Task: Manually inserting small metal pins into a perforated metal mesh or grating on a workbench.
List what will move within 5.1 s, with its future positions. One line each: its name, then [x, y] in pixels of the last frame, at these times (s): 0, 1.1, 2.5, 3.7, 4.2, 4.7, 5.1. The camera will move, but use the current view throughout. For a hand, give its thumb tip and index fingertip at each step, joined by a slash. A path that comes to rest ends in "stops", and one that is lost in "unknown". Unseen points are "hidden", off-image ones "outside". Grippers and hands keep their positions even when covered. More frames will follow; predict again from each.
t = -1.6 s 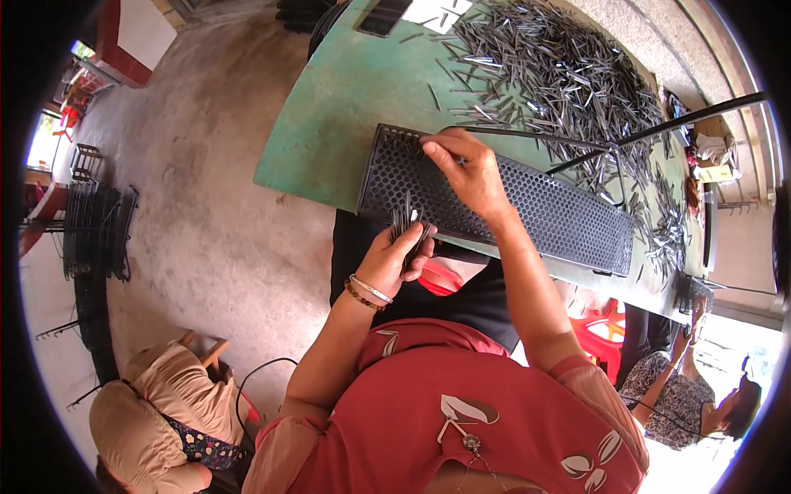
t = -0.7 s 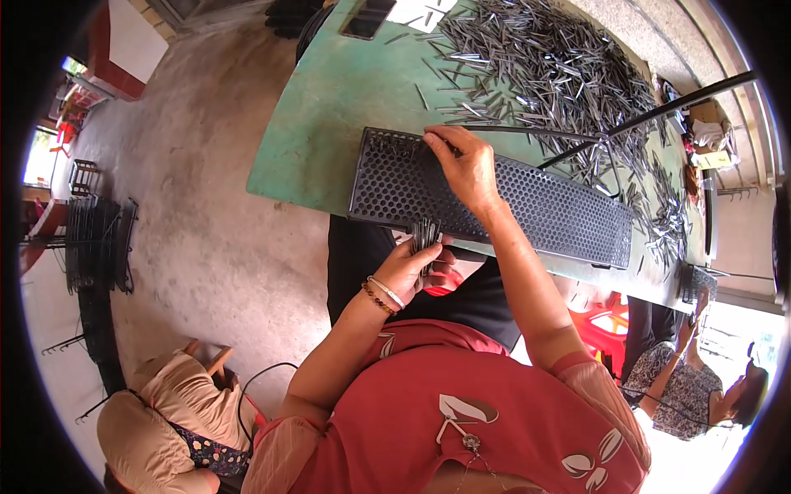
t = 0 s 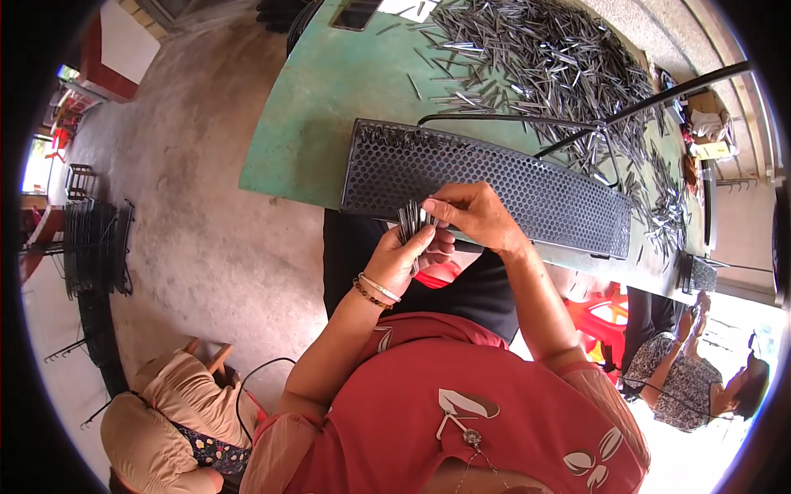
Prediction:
right hand: [429, 207]/[429, 210] [424, 142]/[424, 128] [442, 135]/[445, 123] [436, 188]/[438, 185] [464, 158]/[467, 153] [462, 137]/[465, 129] [464, 139]/[467, 130]

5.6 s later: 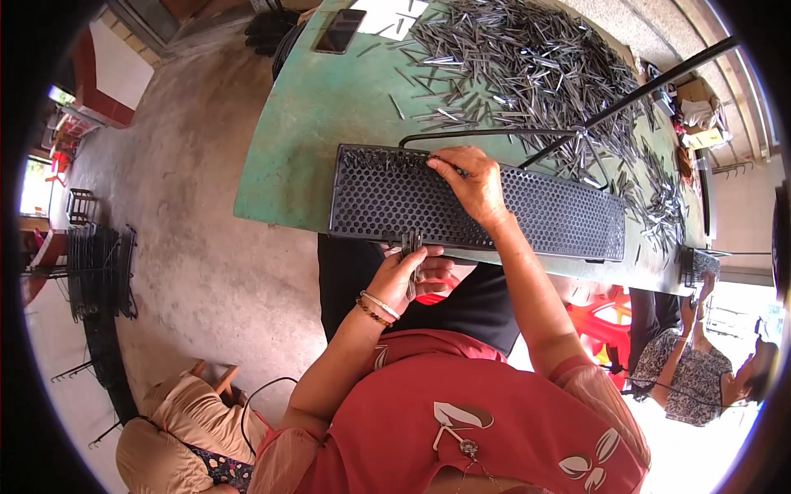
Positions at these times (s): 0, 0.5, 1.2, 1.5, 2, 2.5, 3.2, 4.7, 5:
left hand: [423, 249]/[442, 250] [428, 252]/[446, 255] [425, 245]/[440, 243] [416, 238]/[432, 238] [411, 233]/[426, 235] [420, 237]/[428, 237] [424, 244]/[437, 247] [423, 242]/[439, 240] [427, 248]/[444, 248]
right hand: [437, 165]/[439, 154] [437, 172]/[435, 158] [430, 228]/[429, 228] [431, 218]/[430, 220] [428, 221]/[426, 218] [437, 213]/[435, 214] [459, 173]/[459, 162] [452, 175]/[452, 170] [451, 159]/[453, 150]

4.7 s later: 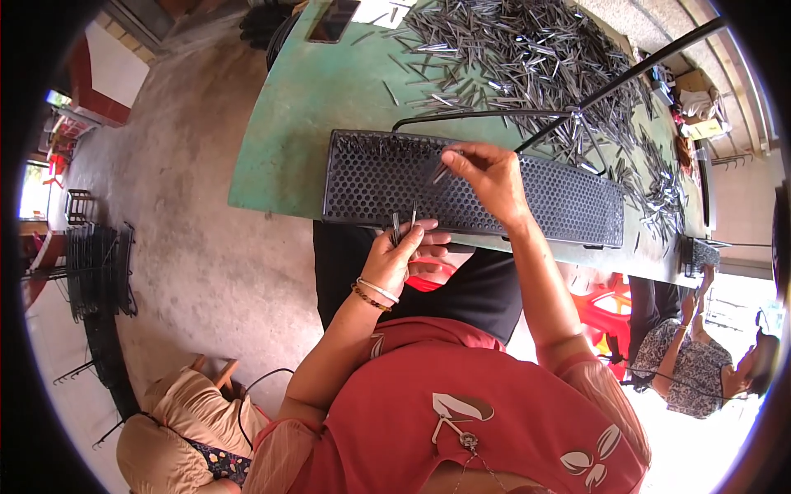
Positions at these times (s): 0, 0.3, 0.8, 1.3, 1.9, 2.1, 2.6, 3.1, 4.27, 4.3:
small bundle of metal pins: [403, 231] [404, 236] [404, 236] [403, 237] [402, 237] [403, 237] [403, 237] [413, 239] [438, 251] [438, 251]
left hand: [418, 225]/[435, 224] [422, 231]/[440, 232] [424, 233]/[441, 234] [423, 234]/[440, 235] [422, 236]/[437, 236] [422, 236]/[438, 237] [421, 236]/[437, 236] [428, 239]/[445, 238] [443, 251]/[459, 250] [443, 249]/[459, 249]
right hand: [447, 158]/[447, 153] [446, 142]/[447, 133] [444, 146]/[446, 137] [436, 152]/[435, 141] [439, 153]/[439, 141] [439, 153]/[438, 140] [437, 159]/[436, 145] [438, 163]/[437, 147] [446, 150]/[446, 133] [446, 150]/[445, 133]

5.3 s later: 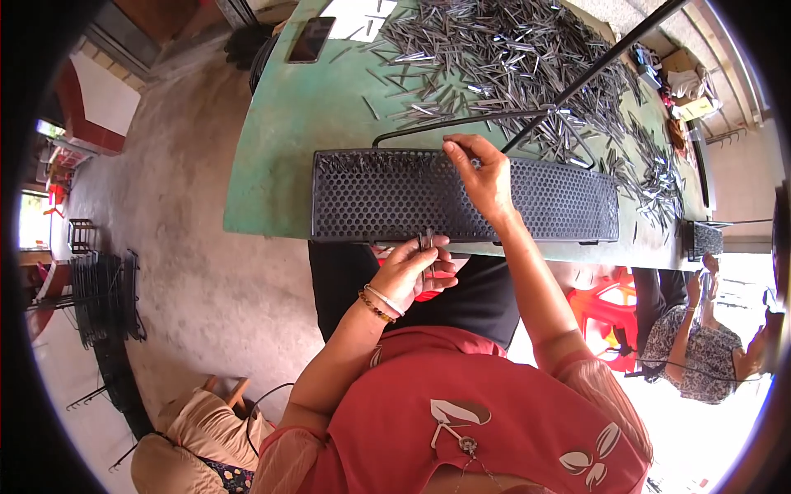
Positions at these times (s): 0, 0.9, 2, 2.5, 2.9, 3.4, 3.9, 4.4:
left hand: [430, 249]/[445, 242] [428, 252]/[443, 244] [346, 217]/[347, 203] [299, 208]/[294, 194] [315, 201]/[309, 193] [295, 173]/[290, 163] [389, 64]/[370, 66] [434, 50]/[399, 45]
right hand: [448, 150]/[448, 143] [439, 163]/[439, 152] [450, 150]/[452, 142] [448, 154]/[452, 146] [441, 162]/[444, 149] [503, 183]/[502, 170] [587, 188]/[586, 179] [525, 104]/[543, 114]

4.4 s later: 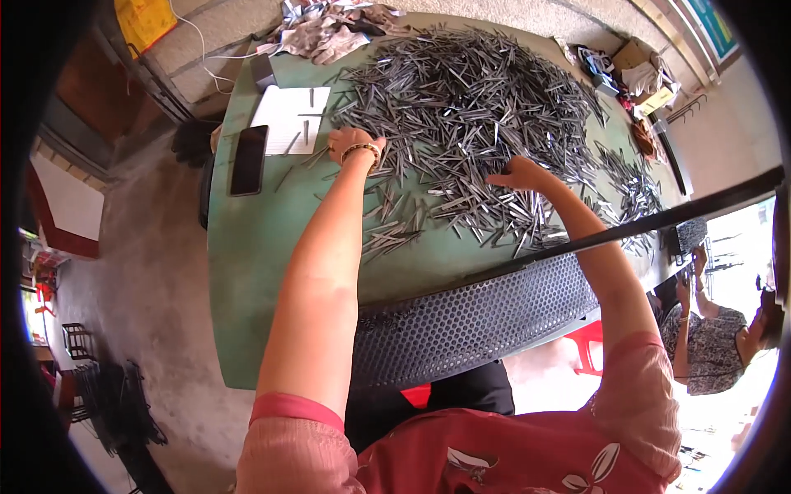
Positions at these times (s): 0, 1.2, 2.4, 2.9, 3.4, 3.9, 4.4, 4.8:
large bundle of metal pins: hidden [425, 161] [350, 156] [325, 178] [305, 175] [287, 192] [271, 249] [270, 283]
left hand: [381, 140]/[343, 140] [443, 159]/[407, 154] [374, 164]/[366, 163] [354, 183]/[348, 188] [332, 185]/[328, 181] [310, 202]/[307, 209] [294, 265]/[293, 269] [290, 288]/[284, 281]
right hand: [489, 181]/[509, 184] [446, 181]/[448, 180] [493, 171]/[484, 163] [525, 196]/[516, 185] [549, 209]/[541, 200] [582, 237]/[583, 218] [321, 319]/[283, 317] [271, 313]/[262, 312]

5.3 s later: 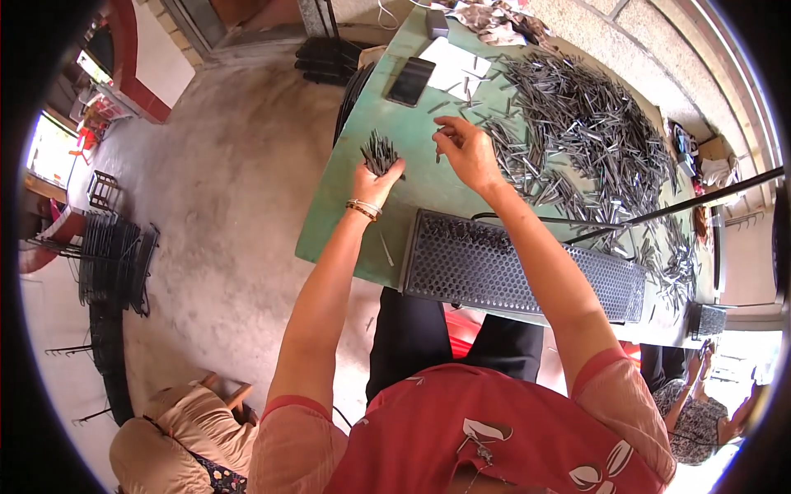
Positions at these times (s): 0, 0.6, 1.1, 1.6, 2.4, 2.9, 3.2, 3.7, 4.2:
large bundle of metal pins: [381, 157] [336, 143] [302, 255] [353, 225] [365, 206] [418, 286] [423, 296] [412, 292] [410, 290]
left hand: [403, 166]/[399, 170] [354, 140]/[353, 142] [322, 249]/[321, 249] [374, 225]/[373, 228] [387, 207]/[386, 204] [437, 293]/[441, 281] [441, 302]/[446, 291] [432, 296]/[433, 287] [432, 296]/[431, 291]
right hand: [438, 140]/[437, 129] [383, 230]/[384, 221] [358, 207]/[349, 201] [436, 167]/[434, 162] [380, 177]/[383, 174] [436, 241]/[433, 238] [455, 228]/[452, 227] [437, 266]/[433, 263] [439, 268]/[435, 265]

